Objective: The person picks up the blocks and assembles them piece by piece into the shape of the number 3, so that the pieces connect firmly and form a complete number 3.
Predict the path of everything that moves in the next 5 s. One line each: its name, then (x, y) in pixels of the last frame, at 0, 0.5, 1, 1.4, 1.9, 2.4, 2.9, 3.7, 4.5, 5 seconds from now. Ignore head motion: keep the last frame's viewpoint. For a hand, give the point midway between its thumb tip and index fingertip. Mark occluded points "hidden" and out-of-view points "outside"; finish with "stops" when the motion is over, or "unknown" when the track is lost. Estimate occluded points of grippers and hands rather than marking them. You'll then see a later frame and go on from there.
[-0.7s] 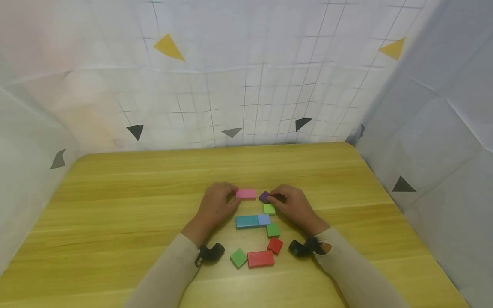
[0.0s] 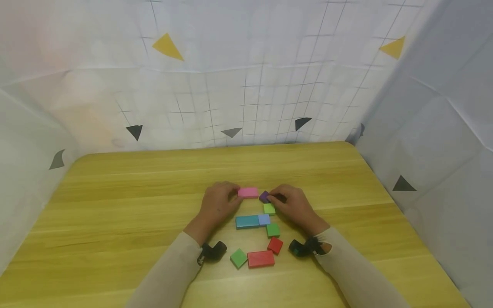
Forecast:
left hand: (246, 193) (249, 192) (249, 192) (249, 192) (242, 193) (237, 193) (230, 195) (219, 199) (222, 200) (226, 200)

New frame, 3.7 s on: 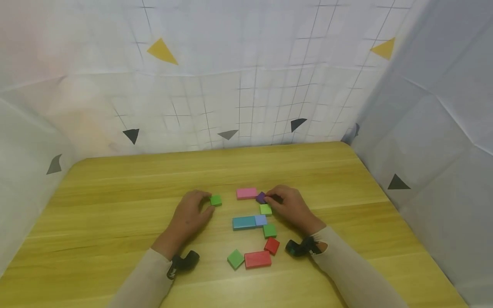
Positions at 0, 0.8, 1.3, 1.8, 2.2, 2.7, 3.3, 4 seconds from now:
green square block: (216, 200) (219, 200) (221, 198) (223, 198) (225, 197) (228, 196) stops
left hand: (216, 201) (220, 202) (223, 202) (225, 200) (228, 199) (229, 199) stops

